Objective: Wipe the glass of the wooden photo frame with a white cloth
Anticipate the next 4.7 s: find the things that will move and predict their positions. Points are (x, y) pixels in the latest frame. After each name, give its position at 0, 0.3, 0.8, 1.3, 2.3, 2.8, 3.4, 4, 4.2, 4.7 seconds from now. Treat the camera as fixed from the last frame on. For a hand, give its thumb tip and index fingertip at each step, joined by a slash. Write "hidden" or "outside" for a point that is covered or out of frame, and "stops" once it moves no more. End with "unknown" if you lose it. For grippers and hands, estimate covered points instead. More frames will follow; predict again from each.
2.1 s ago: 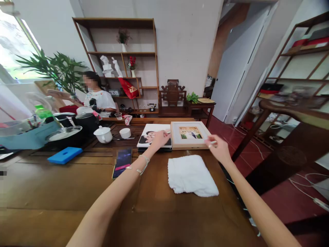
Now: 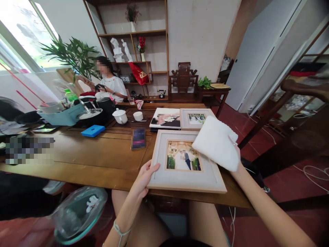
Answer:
white cloth: (216, 143) (208, 146) (210, 130) (202, 148) (200, 157) (203, 142) (203, 145) (191, 166) (205, 149) (176, 139)
left hand: (163, 164)/(161, 162) (167, 165)/(164, 164) (164, 161)/(160, 151) (169, 158)/(175, 150) (166, 164)/(171, 154) (164, 159)/(170, 149) (165, 159)/(171, 151) (164, 157)/(171, 152) (166, 160)/(172, 152) (166, 160)/(172, 152)
right hand: (224, 138)/(213, 130) (218, 138)/(206, 137) (212, 143)/(207, 132) (206, 162)/(193, 152) (200, 172)/(188, 159) (200, 152)/(193, 144) (200, 157)/(193, 147) (192, 182)/(177, 163) (205, 160)/(194, 146) (175, 149)/(168, 141)

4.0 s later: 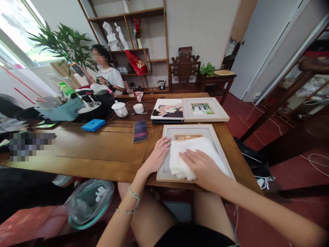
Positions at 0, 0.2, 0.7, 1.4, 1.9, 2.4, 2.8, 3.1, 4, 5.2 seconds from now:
white cloth: (196, 158) (210, 140) (179, 130) (192, 163) (213, 152) (209, 131) (190, 168) (207, 131) (191, 159) (205, 134)
right hand: (197, 174)/(181, 155) (211, 151)/(199, 137) (179, 141)/(171, 132) (193, 181)/(178, 165) (212, 165)/(202, 154) (207, 141)/(201, 128) (207, 185)/(183, 171) (207, 141)/(197, 127) (189, 176)/(178, 158) (205, 143)/(195, 133)

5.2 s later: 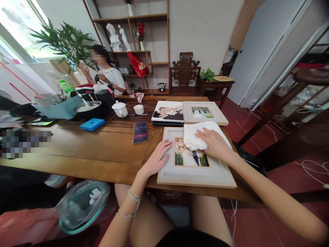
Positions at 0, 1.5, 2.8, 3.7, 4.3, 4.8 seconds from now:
white cloth: (206, 137) (208, 135) (199, 144) (205, 131) (205, 159) (208, 156)
right hand: (206, 146)/(196, 135) (206, 145)/(199, 133) (201, 155)/(191, 145) (204, 142)/(198, 130) (212, 173)/(196, 161) (211, 171)/(197, 159)

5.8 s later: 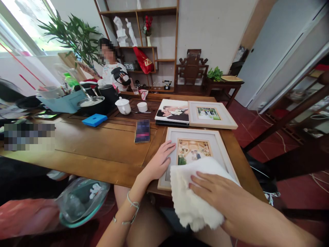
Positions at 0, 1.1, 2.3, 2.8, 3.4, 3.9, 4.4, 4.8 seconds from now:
white cloth: (201, 190) (212, 140) (211, 162) (200, 159) (189, 182) (185, 127) (206, 139) (223, 171)
right hand: (222, 213)/(187, 189) (213, 153)/(202, 140) (212, 180)/(197, 163) (207, 175)/(190, 157) (193, 204)/(175, 180) (189, 140)/(180, 127) (212, 149)/(196, 142) (226, 186)/(206, 172)

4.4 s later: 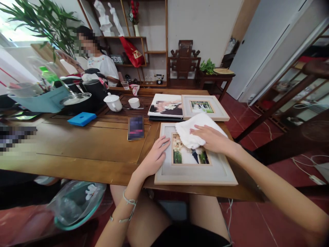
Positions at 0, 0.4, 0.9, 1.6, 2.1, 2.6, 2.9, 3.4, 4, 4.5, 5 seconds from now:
white cloth: (199, 132) (217, 161) (205, 133) (207, 127) (199, 169) (206, 127) (199, 163) (201, 130) (190, 173) (193, 155) (190, 146)
right hand: (206, 141)/(191, 135) (220, 175)/(201, 164) (204, 144)/(197, 132) (204, 137)/(199, 126) (210, 185)/(188, 172) (205, 137)/(197, 124) (204, 181)/(186, 163) (203, 142)/(192, 127) (204, 194)/(179, 176) (193, 172)/(181, 153) (187, 158)/(180, 148)

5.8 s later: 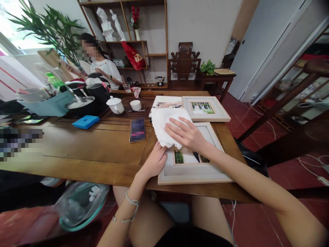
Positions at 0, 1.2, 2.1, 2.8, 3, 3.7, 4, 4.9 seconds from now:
white cloth: (170, 126) (192, 150) (200, 146) (198, 160) (208, 135) (200, 138) (199, 132) (224, 161)
right hand: (175, 135)/(163, 131) (201, 160)/(190, 154) (203, 158)/(192, 147) (210, 174)/(197, 163) (209, 145)/(201, 136) (201, 149)/(192, 138) (199, 144)/(190, 131) (230, 175)/(210, 170)

